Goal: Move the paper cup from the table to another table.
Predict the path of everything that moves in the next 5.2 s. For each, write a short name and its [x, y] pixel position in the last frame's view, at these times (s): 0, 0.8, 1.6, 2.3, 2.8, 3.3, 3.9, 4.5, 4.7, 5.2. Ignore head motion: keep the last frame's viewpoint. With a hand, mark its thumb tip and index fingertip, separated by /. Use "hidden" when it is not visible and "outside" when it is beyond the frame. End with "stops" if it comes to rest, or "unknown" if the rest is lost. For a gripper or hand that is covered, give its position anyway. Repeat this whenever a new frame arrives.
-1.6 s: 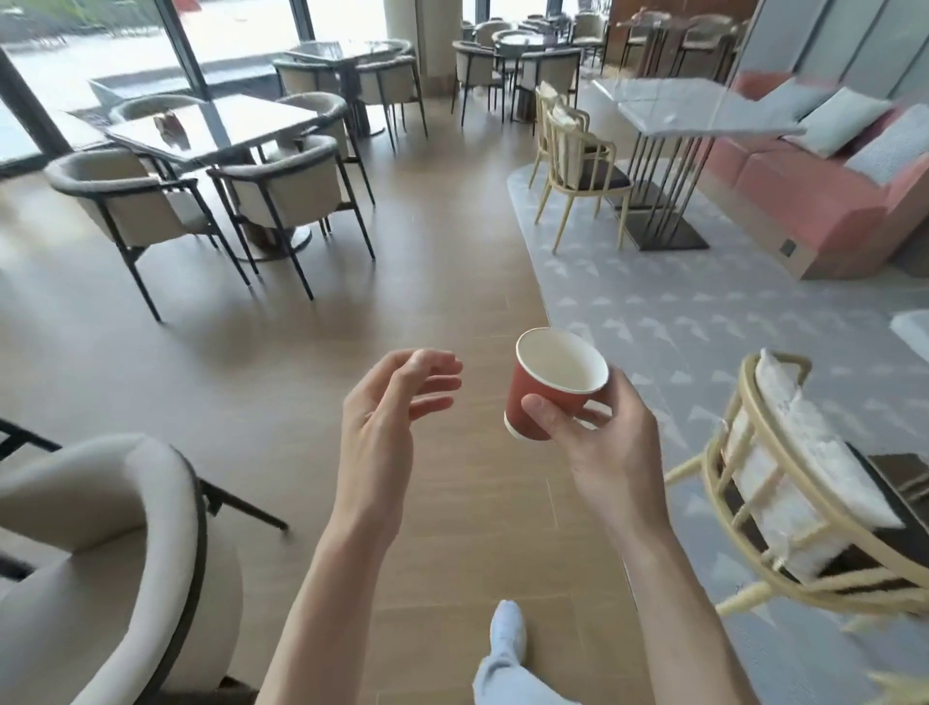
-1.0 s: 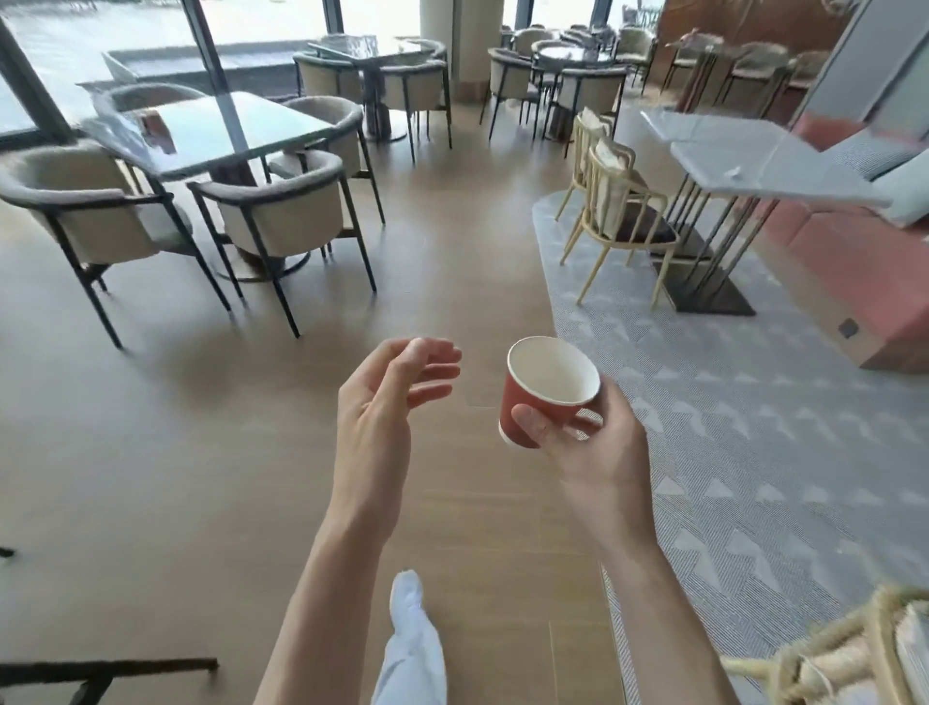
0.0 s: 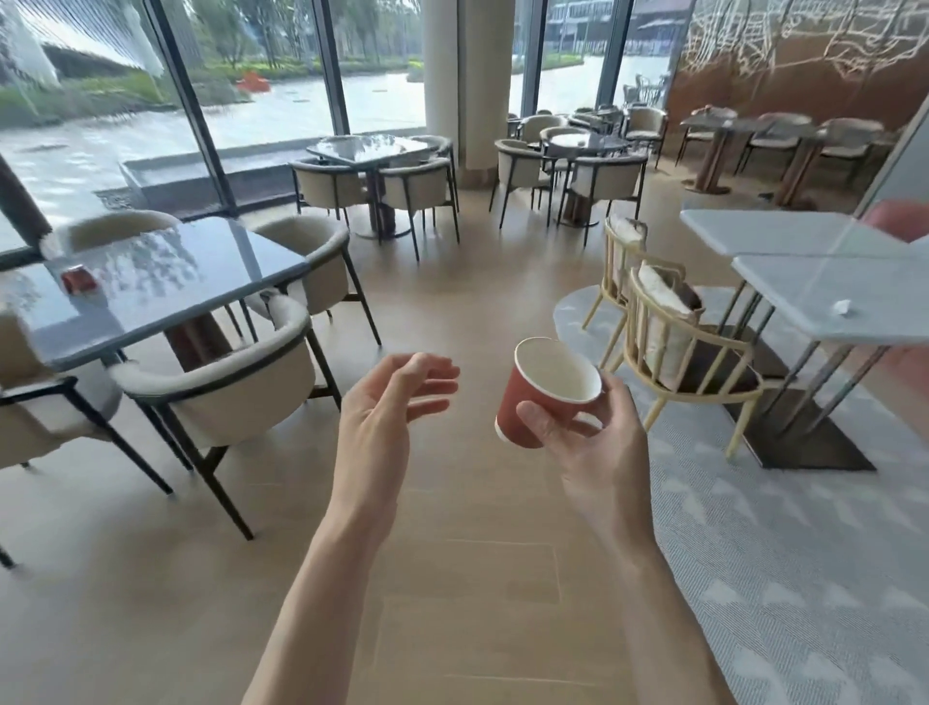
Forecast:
red paper cup: [546, 390] [542, 210] [487, 145] [492, 126] [529, 119] [571, 118] [616, 107] [672, 95] [676, 99] [695, 90]
left hand: [419, 360]/[451, 373] [483, 176]/[493, 182] [462, 129]/[470, 129] [479, 113]/[485, 117] [520, 108]/[524, 113] [562, 105]/[566, 109] [610, 95]/[613, 98] [652, 88]/[654, 92] [656, 92]/[659, 95] [678, 84]/[681, 86]
right hand: [518, 407]/[567, 366] [530, 213]/[552, 203] [480, 147]/[495, 142] [483, 129]/[497, 124] [522, 116]/[535, 119] [564, 120]/[576, 117] [610, 106]/[622, 106] [666, 94]/[676, 96] [671, 98]/[680, 100] [691, 89]/[700, 90]

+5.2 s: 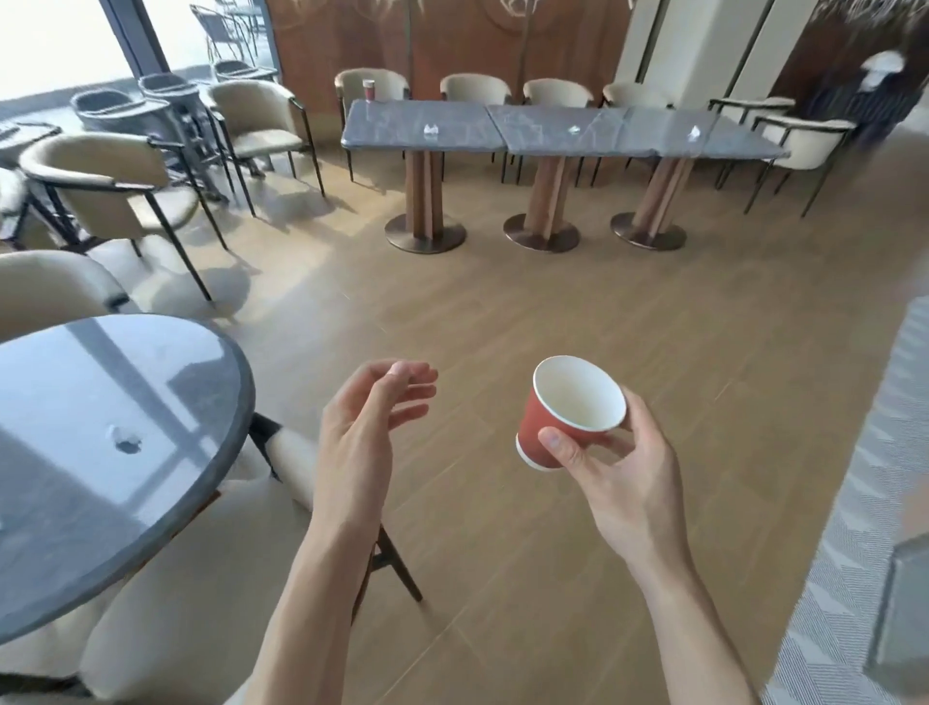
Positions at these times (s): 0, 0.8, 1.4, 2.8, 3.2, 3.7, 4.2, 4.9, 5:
red paper cup: [569, 410] [483, 172] [399, 104] [321, 43] [312, 41] [314, 36] [320, 42] [368, 61] [369, 65]
left hand: [398, 370]/[429, 376] [422, 149]/[437, 153] [356, 83]/[368, 85] [301, 26]/[307, 31] [298, 24]/[302, 26] [302, 20]/[306, 23] [310, 32]/[314, 31] [347, 50]/[349, 51] [351, 54]/[353, 54]
right hand: [547, 436]/[583, 383] [474, 173]/[487, 159] [390, 101]/[405, 94] [315, 38]/[325, 35] [306, 36]/[315, 34] [308, 36]/[316, 27] [315, 41]/[325, 36] [361, 60]/[372, 58] [361, 64]/[374, 62]

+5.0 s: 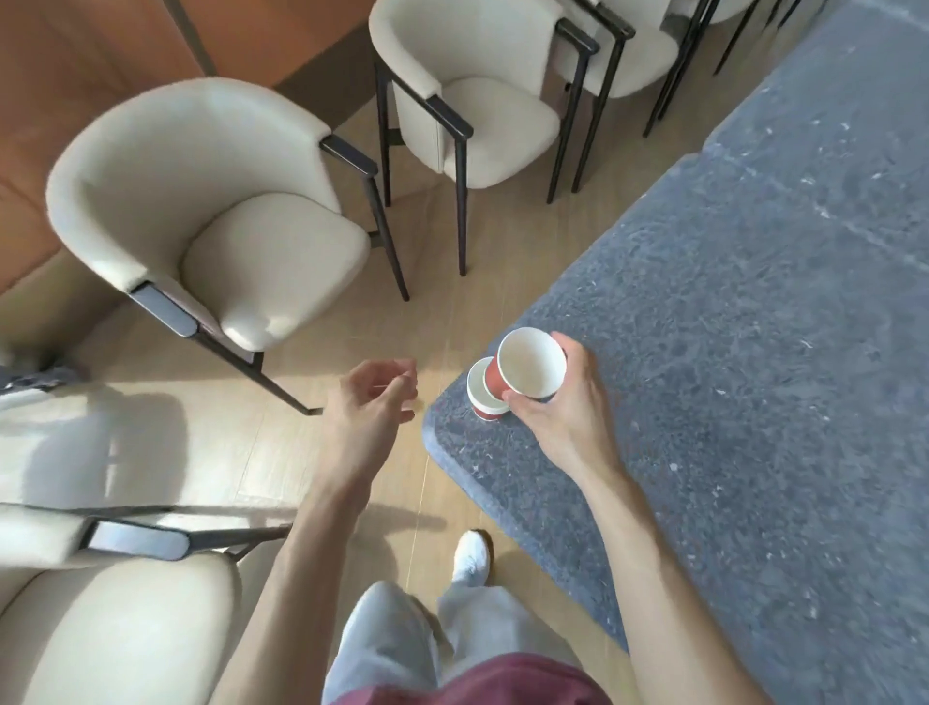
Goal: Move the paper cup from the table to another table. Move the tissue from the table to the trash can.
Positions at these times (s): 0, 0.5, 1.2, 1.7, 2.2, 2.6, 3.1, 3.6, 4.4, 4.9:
red paper cup: [525, 366] [495, 382] [493, 385] [493, 385] [493, 385] [493, 385] hidden hidden hidden hidden
left hand: [403, 377]/[417, 371] [459, 354]/[458, 336] [493, 355]/[494, 323] [876, 416]/[920, 415] outside outside outside outside outside outside
right hand: [503, 394]/[549, 338] [474, 401]/[531, 350] [501, 366]/[563, 347] [928, 505]/outside unknown

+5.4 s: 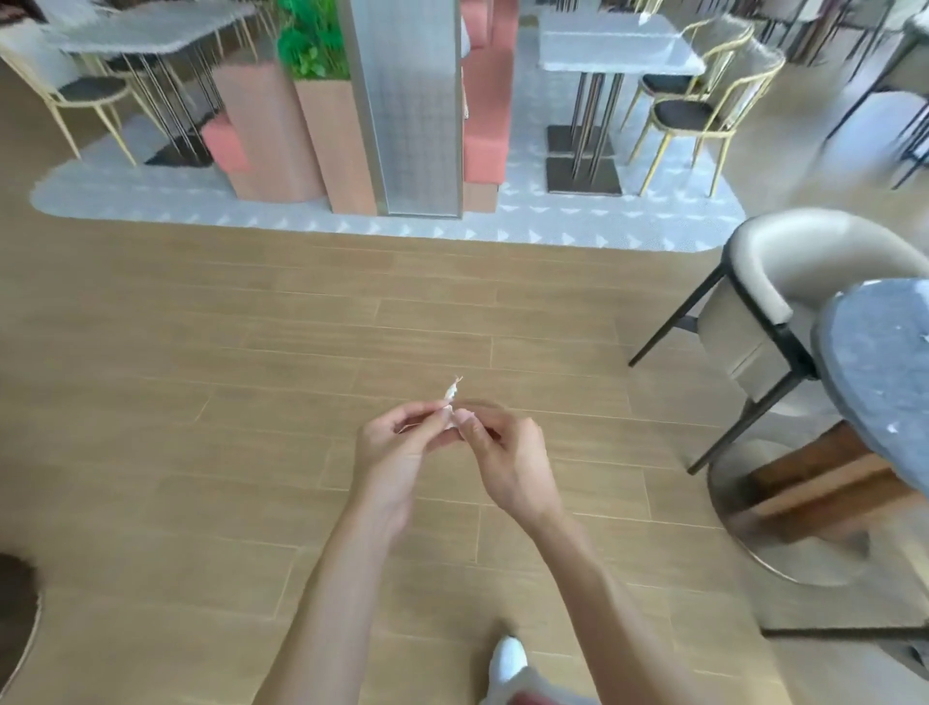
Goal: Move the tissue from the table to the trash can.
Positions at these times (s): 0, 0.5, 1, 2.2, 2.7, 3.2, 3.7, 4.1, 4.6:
crumpled white tissue: [451, 400] [550, 273] [565, 147] [647, 66] [728, 48] [827, 20] [861, 17] outside outside
left hand: [451, 418]/[447, 412] [520, 248]/[538, 248] [514, 116]/[523, 118] [633, 38]/[634, 37] [714, 27]/[715, 28] [813, 3]/[816, 2] [844, 2]/[848, 0] outside outside
right hand: [462, 409]/[441, 423] [545, 260]/[539, 250] [562, 134]/[558, 133] [648, 55]/[643, 50] [727, 38]/[729, 32] [826, 11]/[826, 5] [861, 7]/[861, 4] outside outside

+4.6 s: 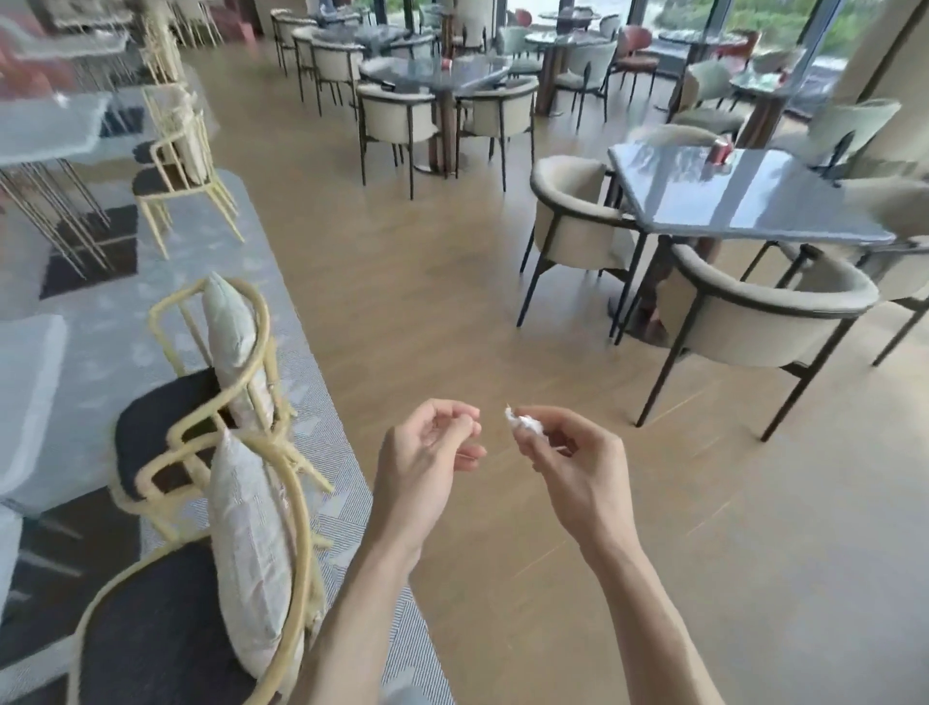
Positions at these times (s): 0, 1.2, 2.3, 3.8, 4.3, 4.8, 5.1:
crumpled white tissue: [524, 423] [394, 133] [307, 57] [276, 23] [277, 11] [275, 10] outside
left hand: [457, 420]/[473, 421] [361, 138]/[367, 134] [284, 58]/[288, 54] [261, 21]/[264, 19] [261, 7]/[263, 6] [260, 12]/[261, 10] outside
right hand: [515, 422]/[513, 423] [392, 133]/[391, 133] [306, 59]/[304, 56] [275, 25]/[274, 23] [277, 14]/[276, 11] [275, 11]/[273, 10] outside

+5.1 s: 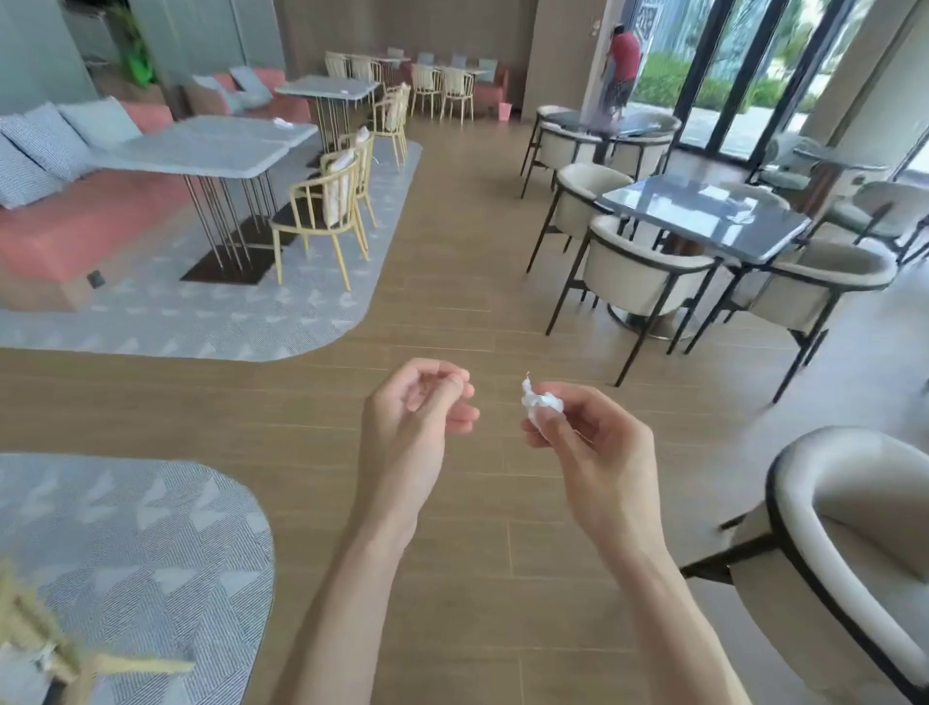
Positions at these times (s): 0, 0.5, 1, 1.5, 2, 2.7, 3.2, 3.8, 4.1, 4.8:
crumpled white tissue: [541, 403] [518, 197] [479, 149] [472, 103] [486, 89] [463, 85] [467, 81] [460, 71] [452, 65] [457, 57]
left hand: [447, 382]/[463, 386] [472, 189]/[485, 189] [455, 140]/[460, 143] [453, 87]/[457, 91] [471, 80]/[473, 81] [444, 79]/[448, 77] [449, 79]/[452, 78] [446, 66]/[449, 65] [437, 61]/[439, 60] [447, 57]/[449, 56]
right hand: [542, 411]/[531, 405] [519, 200]/[516, 193] [482, 152]/[478, 148] [473, 105]/[471, 103] [486, 91]/[485, 87] [464, 86]/[463, 84] [467, 82]/[466, 81] [460, 72]/[459, 71] [452, 66]/[452, 65] [457, 57]/[457, 57]

